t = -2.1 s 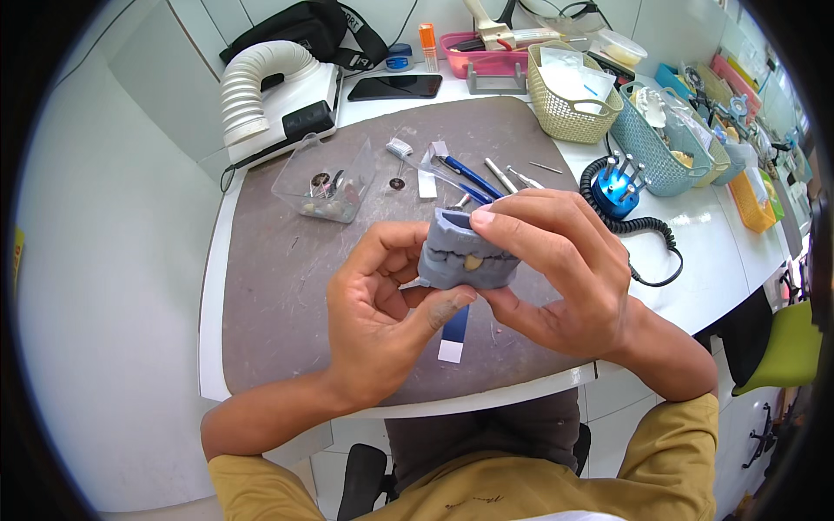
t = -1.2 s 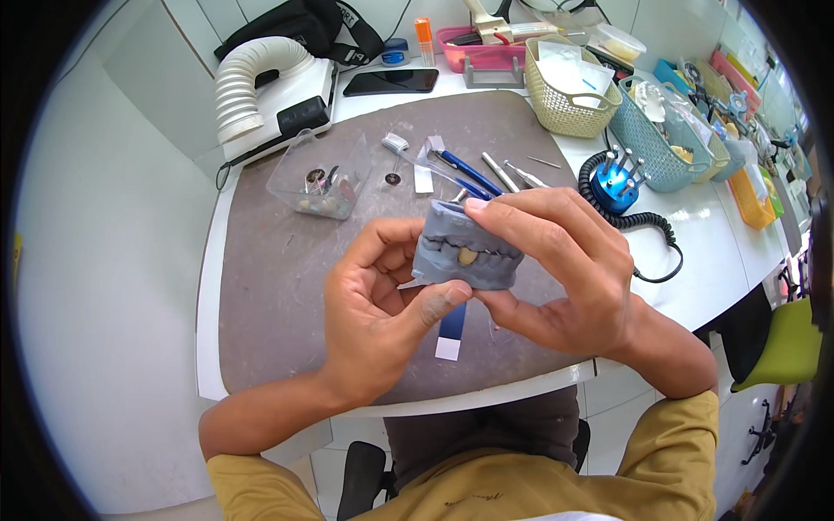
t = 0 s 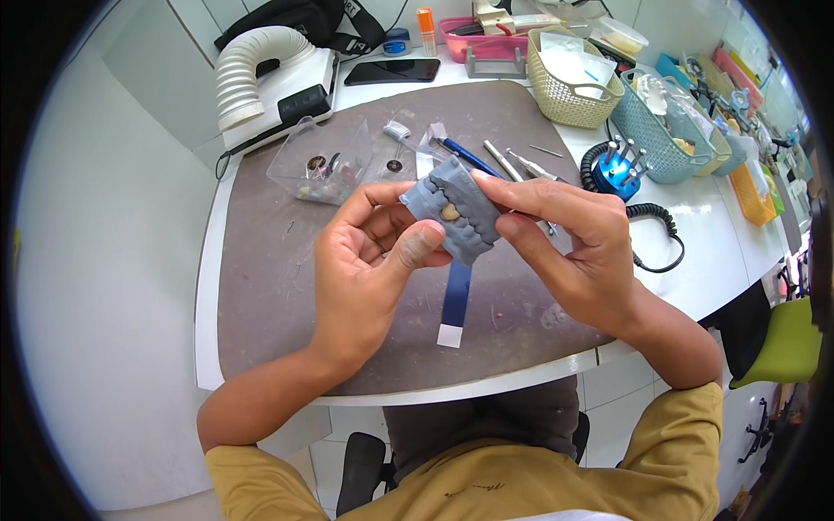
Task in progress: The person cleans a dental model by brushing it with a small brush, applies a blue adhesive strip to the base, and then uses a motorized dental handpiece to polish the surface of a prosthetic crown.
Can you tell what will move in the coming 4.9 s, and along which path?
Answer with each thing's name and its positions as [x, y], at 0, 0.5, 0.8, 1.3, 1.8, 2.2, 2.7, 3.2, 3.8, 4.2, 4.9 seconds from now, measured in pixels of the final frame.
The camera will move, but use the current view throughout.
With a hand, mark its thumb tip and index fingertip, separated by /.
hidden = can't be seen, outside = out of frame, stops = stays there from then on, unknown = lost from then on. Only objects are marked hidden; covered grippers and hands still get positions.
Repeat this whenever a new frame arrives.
gray upper dental model with hollow base: [469, 198] [468, 193] [469, 197] [468, 198] [465, 202] [408, 249] [384, 296] [395, 298] [406, 292] [409, 288] [401, 286]
gray lower dental model with teeth: [435, 219] [433, 212] [435, 216] [435, 218] [445, 236] [415, 278] [392, 312] [404, 314] [413, 310] [415, 308] [414, 300]
tooth-colored prosthetic crown: [450, 212] [446, 207] [450, 212] [449, 215] [462, 224] [415, 268] hidden hidden hidden hidden hidden
blue paper strip with white end: [456, 296] [456, 296] [456, 296] [456, 296] [456, 296] [456, 296] [456, 296] [456, 296] [464, 273] [469, 268] [489, 297]
left hand: [437, 223]/[424, 187] [432, 214]/[423, 181] [444, 228]/[422, 189] [445, 231]/[421, 192] [465, 253]/[428, 206] [423, 293]/[384, 244] [391, 320]/[368, 271] [376, 316]/[380, 304] [373, 315]/[394, 291] [379, 318]/[397, 291] [387, 319]/[391, 289]
right hand: [504, 224]/[476, 176] [500, 229]/[476, 174] [501, 229]/[475, 176] [502, 229]/[475, 179] [477, 262]/[483, 186] [450, 288]/[417, 243] [449, 299]/[392, 299] [446, 292]/[418, 292] [476, 253]/[475, 227] [474, 232]/[471, 219] [448, 308]/[443, 300]

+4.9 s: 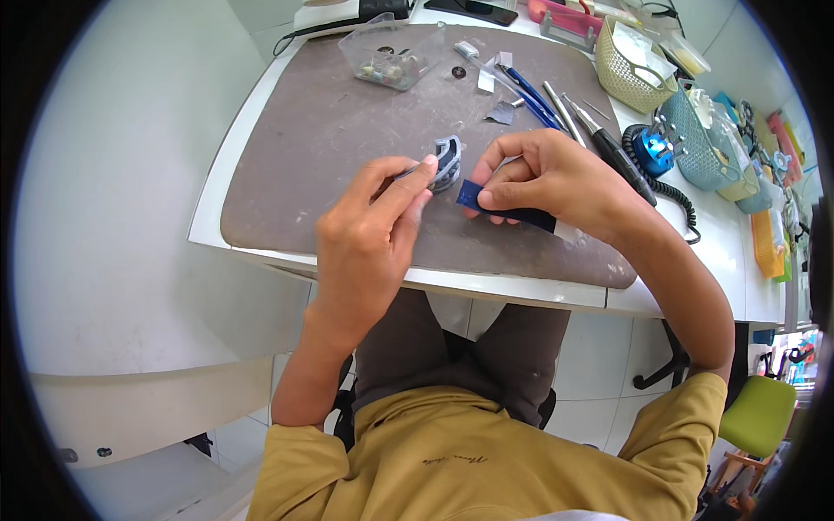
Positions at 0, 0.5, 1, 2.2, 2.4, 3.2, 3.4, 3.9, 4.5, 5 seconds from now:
blue paper strip with white end: [516, 212] [488, 210] [480, 210] [482, 210] [481, 209] [476, 204] [476, 201] [482, 200] stops
right hand: [481, 197]/[475, 193] [459, 194]/[466, 193] [458, 193]/[464, 197] [460, 193]/[463, 197] [459, 193]/[463, 197] [454, 187]/[456, 190] [453, 185]/[458, 188] [458, 175]/[464, 180] [438, 149]/[459, 157] [457, 158]/[464, 149]

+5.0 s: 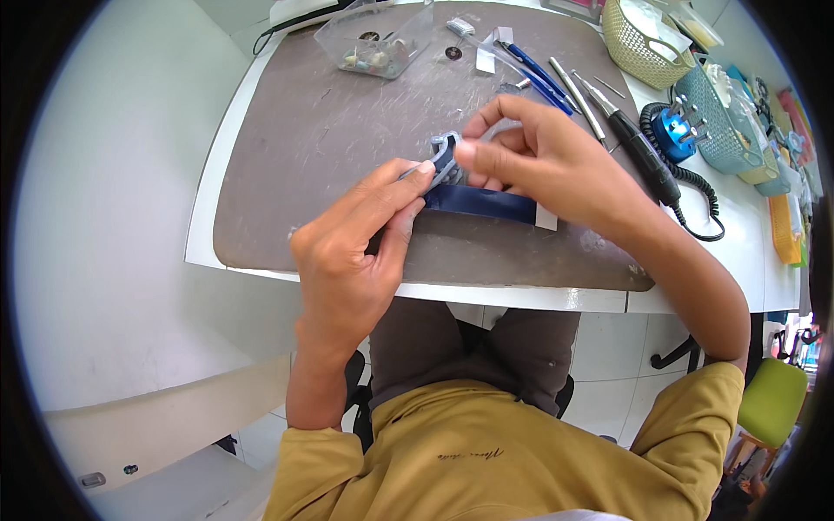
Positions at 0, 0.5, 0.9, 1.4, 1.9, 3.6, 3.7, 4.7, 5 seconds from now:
gray upper dental model with hollow base: [440, 160] [441, 159] [439, 160] [438, 160] [426, 171] [423, 197] [423, 196] [406, 207] [406, 205]
gray lower dental model with teeth: [452, 176] [452, 175] [450, 176] [449, 179] [441, 187] [434, 223] [434, 225] [429, 209] [426, 210]
blue paper strip with white end: [490, 204] [485, 205] [505, 210] [543, 165] [543, 165] [543, 165] [543, 165] [521, 180] [533, 176]
left hand: [409, 199]/[426, 166] [410, 197]/[425, 166] [407, 196]/[423, 167] [408, 197]/[422, 166] [406, 200]/[407, 183] [411, 210]/[422, 177] [411, 211]/[422, 179] [447, 257]/[416, 195] [437, 259]/[412, 194]
right hand: [456, 157]/[465, 142] [473, 186]/[467, 151] [485, 192]/[478, 167] [505, 146]/[471, 104] [472, 177]/[440, 154] [455, 235]/[446, 200] [455, 235]/[446, 200] [542, 190]/[535, 167] [541, 186]/[534, 161]

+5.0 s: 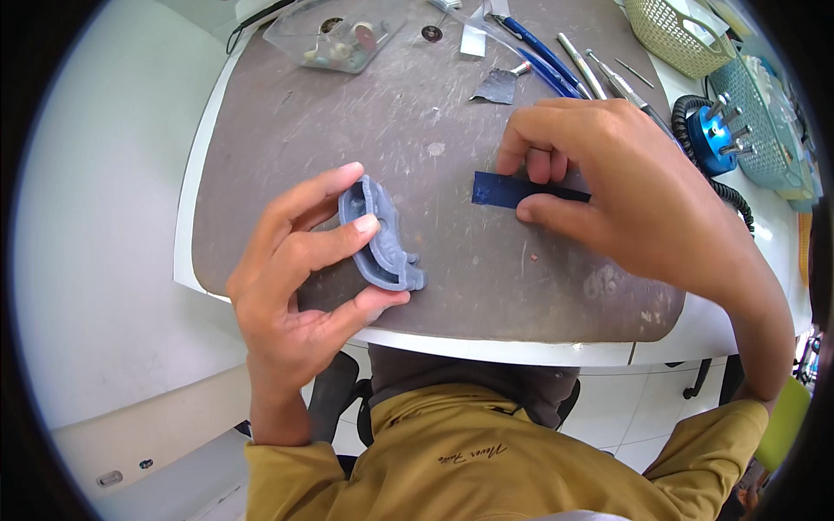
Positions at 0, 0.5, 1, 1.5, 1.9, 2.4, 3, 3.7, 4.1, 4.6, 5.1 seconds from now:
gray upper dental model with hollow base: [370, 236] [360, 228] [356, 226] [356, 225] [358, 222] [357, 222] [354, 223] [361, 224] stops
gray lower dental model with teeth: [395, 241] [389, 233] [381, 255] [384, 254] [387, 252] [387, 252] [385, 252] [390, 256] [390, 255] stops
blue paper strip with white end: [532, 193] [462, 220] [435, 240] [453, 232] [446, 227] [437, 227] [424, 227] [436, 234] [422, 225] [421, 225] [435, 208]
left hand: [412, 294]/[372, 228] [379, 291]/[367, 217] [371, 302]/[360, 212] [375, 305]/[357, 210] [377, 301]/[355, 204] [376, 300]/[350, 203] [372, 296]/[346, 204] [375, 297]/[352, 206] [375, 299]/[354, 204] [375, 298]/[355, 204] [376, 301]/[362, 211]
right hand: [543, 203]/[535, 172] [477, 202]/[479, 199] [439, 196]/[450, 204] [499, 199]/[481, 211] [489, 197]/[475, 213] [448, 179]/[452, 201] [445, 188]/[441, 205] [454, 191]/[438, 215] [443, 199]/[438, 187] [444, 190]/[438, 191] [402, 132]/[438, 180]

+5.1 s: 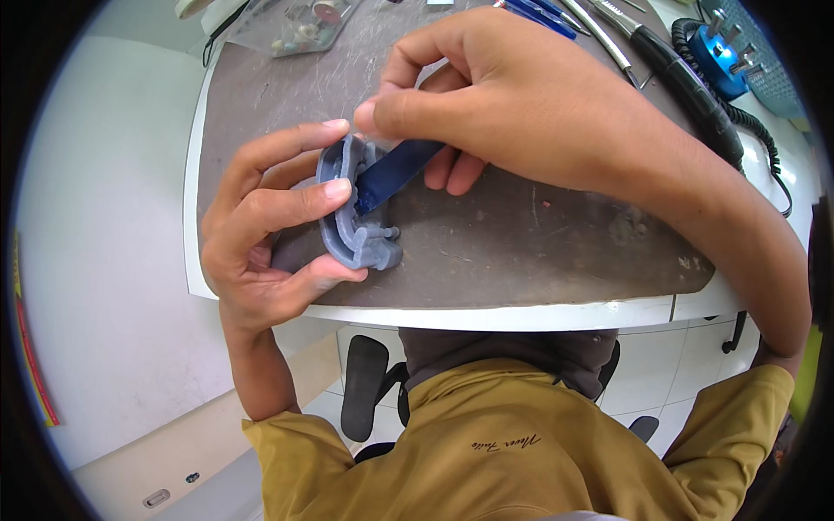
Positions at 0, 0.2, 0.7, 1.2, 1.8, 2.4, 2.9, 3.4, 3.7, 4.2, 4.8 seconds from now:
gray upper dental model with hollow base: [344, 206] [344, 204] [348, 203] [345, 202] [353, 200] [272, 166] [257, 195] stops
gray lower dental model with teeth: [374, 228] [375, 227] [377, 235] [376, 229] [382, 209] [375, 207] [415, 206] [411, 219] [438, 220] stops
tooth-colored prosthetic crown: hidden hidden hidden hidden hidden [365, 185] [421, 193] [410, 190] [389, 209] [453, 182] [489, 240]
blue paper strip with white end: [405, 164] [427, 153] [380, 190] [387, 184] [444, 152] [490, 138] stops
black motorized dental handpiece: [685, 92] [685, 92] [685, 92] [685, 92] [685, 92] [685, 92] [685, 92] [685, 92] [646, 29] [688, 67] [645, 208]
left hand: [373, 281]/[341, 187] [377, 282]/[346, 187] [377, 276]/[352, 191] [374, 279]/[348, 196] [376, 273]/[354, 193] [292, 181]/[257, 135] [391, 223]/[378, 153] [395, 196]/[390, 176] [389, 235]/[376, 191] [457, 210]/[445, 150] [490, 260]/[451, 229]
right hand: [357, 91]/[412, 136] [371, 76]/[431, 104] [374, 159]/[383, 135] [429, 134]/[422, 133] [433, 129]/[426, 92] [421, 261]/[442, 194] [518, 194]/[471, 170] [512, 198]/[461, 164] [615, 19]/[632, 13] [602, 37]/[643, 40] [496, 286]/[635, 212]

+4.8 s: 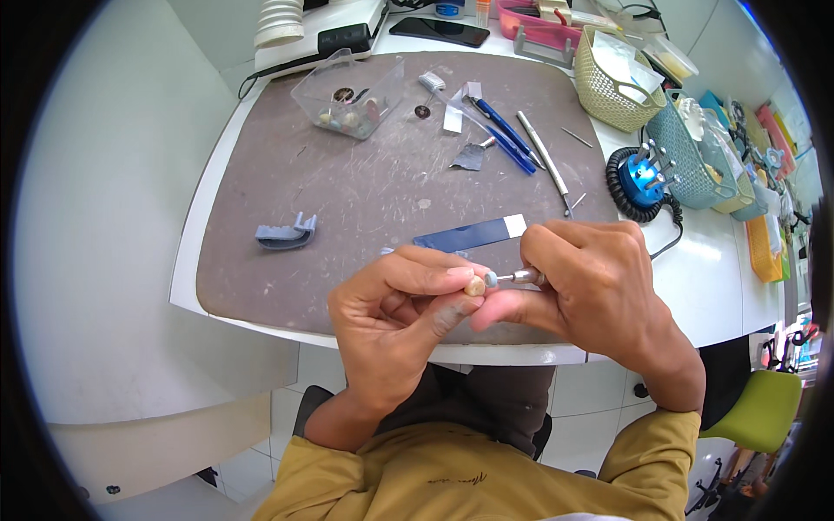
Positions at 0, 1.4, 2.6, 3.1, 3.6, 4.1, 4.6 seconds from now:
right hand: [470, 320]/[556, 282] [470, 325]/[559, 285] [481, 337]/[561, 283] [482, 336]/[563, 282] [470, 332]/[563, 285] stops

